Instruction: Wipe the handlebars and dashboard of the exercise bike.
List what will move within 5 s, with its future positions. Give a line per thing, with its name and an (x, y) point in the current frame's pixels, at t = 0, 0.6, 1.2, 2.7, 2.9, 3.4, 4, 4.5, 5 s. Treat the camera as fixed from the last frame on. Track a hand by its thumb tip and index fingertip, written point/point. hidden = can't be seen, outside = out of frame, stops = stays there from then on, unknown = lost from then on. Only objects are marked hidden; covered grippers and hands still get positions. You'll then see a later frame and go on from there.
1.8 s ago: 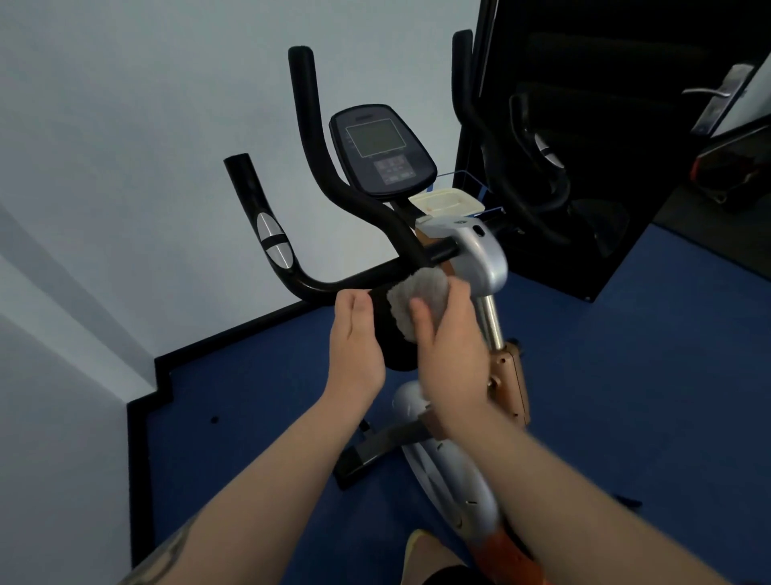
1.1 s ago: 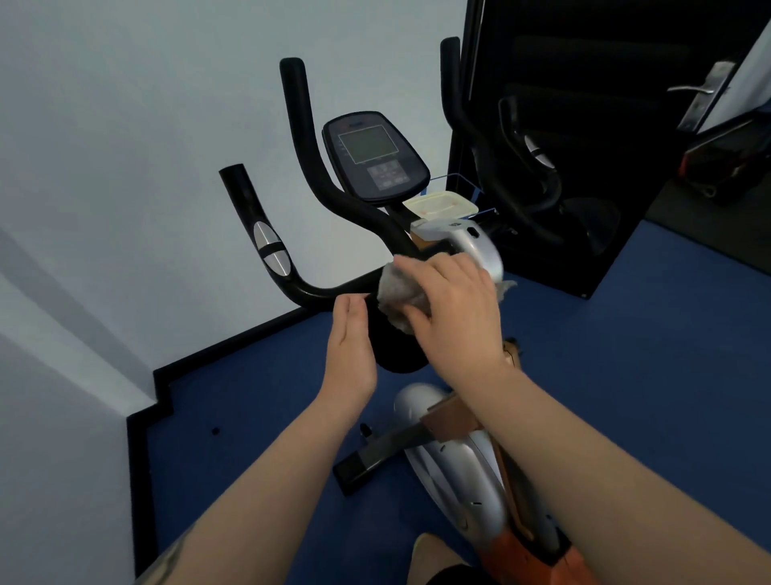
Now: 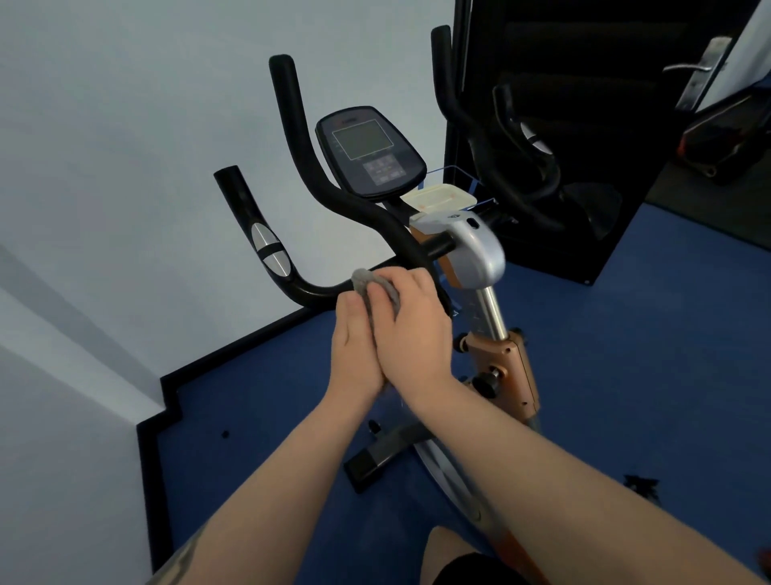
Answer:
gray cleaning cloth: (376, 289) (421, 281) (431, 308) (420, 299) (424, 304) (400, 212) (402, 236) (395, 239) (396, 238)
left hand: (356, 290)/(384, 306) (367, 280)/(377, 297) (361, 283)/(376, 300) (359, 288)/(378, 300) (361, 286)/(380, 299) (335, 224)/(342, 235) (333, 248)/(337, 258) (328, 237)/(332, 255) (326, 233)/(332, 254)
right hand: (372, 279)/(368, 275) (417, 255)/(411, 265) (444, 298)/(437, 302) (426, 285)/(439, 294) (436, 271)/(442, 296) (403, 194)/(400, 170) (403, 232)/(396, 205) (392, 223)/(385, 213) (399, 218)/(390, 225)

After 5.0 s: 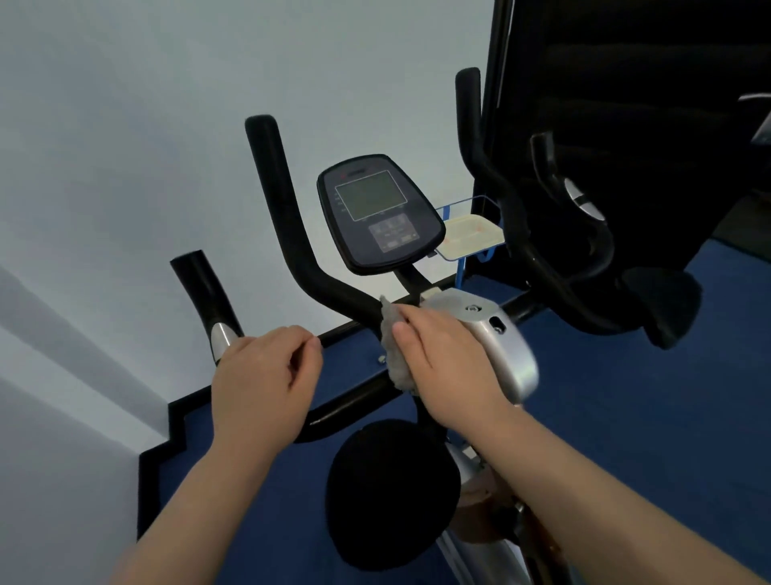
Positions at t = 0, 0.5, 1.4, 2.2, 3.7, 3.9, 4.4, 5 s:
gray cleaning cloth: (396, 343) (410, 351) (396, 345) (400, 349) (391, 344) (398, 345) (385, 339) (400, 343)
right hand: (399, 322)/(391, 320) (414, 350)/(407, 325) (396, 332)/(405, 337) (408, 338)/(405, 337) (386, 319)/(402, 335) (396, 344)/(403, 331) (385, 320)/(386, 319) (393, 346)/(399, 322)

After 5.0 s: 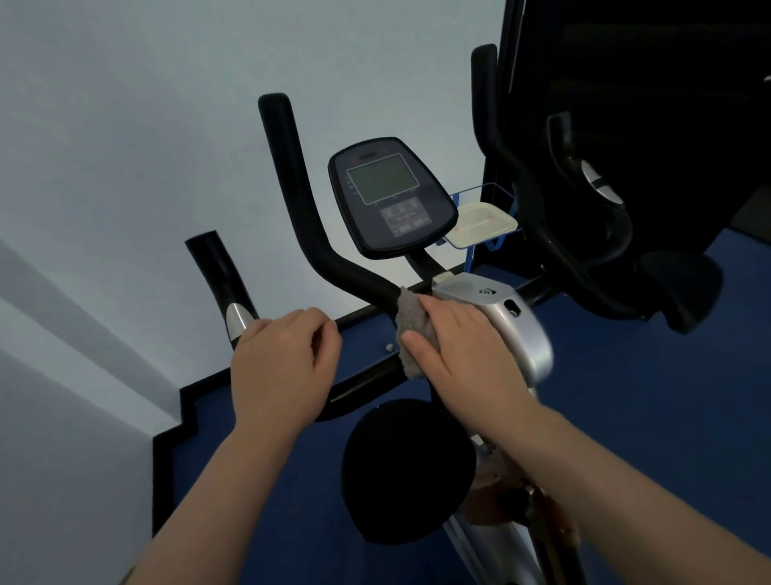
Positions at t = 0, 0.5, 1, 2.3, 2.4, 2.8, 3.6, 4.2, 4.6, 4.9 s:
gray cleaning cloth: (413, 324) (403, 322) (415, 325) (413, 329) (407, 334) (409, 331) (403, 322) stops
right hand: (407, 327)/(412, 304) (388, 301)/(408, 315) (406, 331)/(412, 317) (405, 314)/(410, 305) (400, 304)/(407, 311) (406, 303)/(418, 313) (389, 292)/(412, 310) (400, 288)/(399, 289) (405, 287)/(398, 276) (402, 294)/(409, 301)

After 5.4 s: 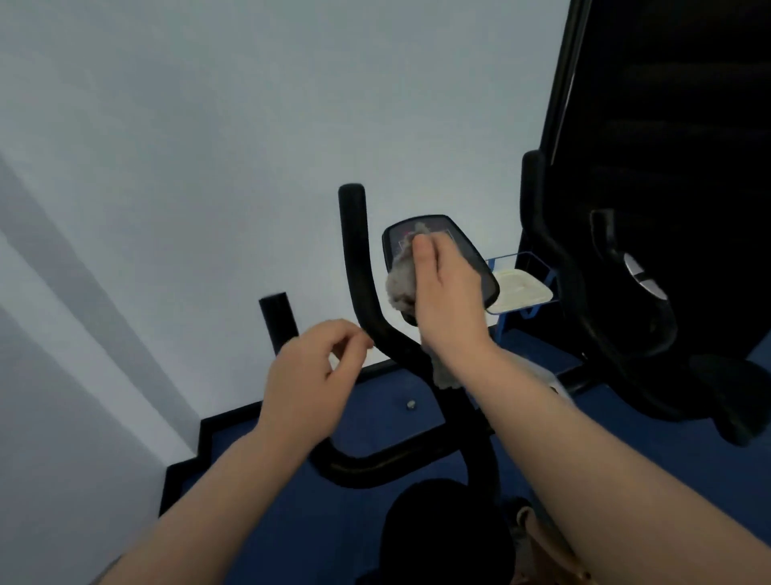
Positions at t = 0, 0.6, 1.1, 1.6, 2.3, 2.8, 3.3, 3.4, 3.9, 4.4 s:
gray cleaning cloth: (407, 277) (373, 306) (384, 291) (357, 234) (371, 275) (371, 307) (386, 321) (380, 313) (327, 313) (323, 438)
left hand: (361, 333)/(371, 349) (313, 284)/(317, 296) (303, 268)/(295, 312) (304, 272)/(289, 316) (299, 271)/(289, 314) (299, 270)/(286, 313) (297, 272)/(287, 314) (297, 273)/(287, 314) (279, 273)/(298, 290) (294, 315)/(293, 281)
right hand: (419, 235)/(407, 253) (355, 311)/(376, 309) (370, 278)/(385, 292) (357, 217)/(358, 215) (357, 281)/(365, 263) (360, 305)/(368, 299) (387, 329)/(392, 321) (375, 314)/(379, 307) (318, 328)/(327, 289) (307, 448)/(323, 455)

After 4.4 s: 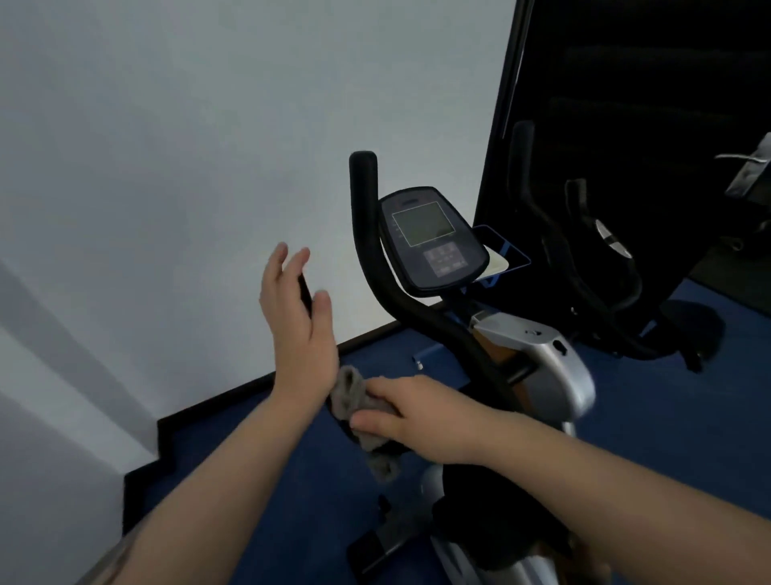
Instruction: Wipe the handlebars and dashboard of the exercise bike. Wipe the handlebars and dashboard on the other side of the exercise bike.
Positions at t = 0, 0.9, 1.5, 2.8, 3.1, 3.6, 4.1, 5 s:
gray cleaning cloth: (360, 409) (447, 399) (520, 440) outside outside hidden hidden hidden
left hand: (311, 291)/(306, 255) (346, 360)/(344, 318) (468, 486)/(468, 434) outside outside unknown
right hand: (348, 420)/(361, 426) (444, 408)/(473, 424) (527, 447)/(518, 420) outside outside unknown

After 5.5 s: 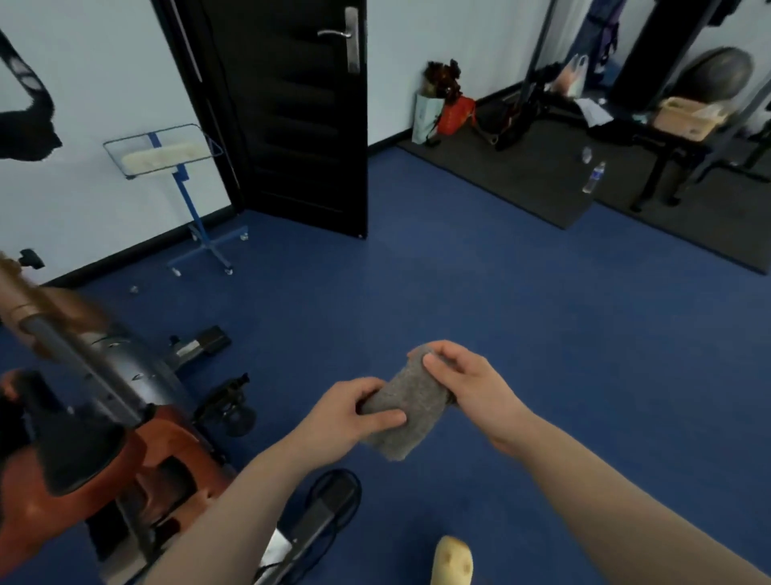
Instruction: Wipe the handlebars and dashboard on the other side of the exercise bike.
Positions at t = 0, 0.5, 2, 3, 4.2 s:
gray cleaning cloth: (407, 405) (372, 274) (161, 144) (31, 137) (41, 134)
left hand: (412, 418)/(401, 407) (369, 284)/(366, 281) (150, 192)/(151, 186) outside outside
right hand: (424, 355)/(409, 360) (371, 262)/(370, 264) (155, 139)/(155, 136) outside (40, 116)/(49, 114)

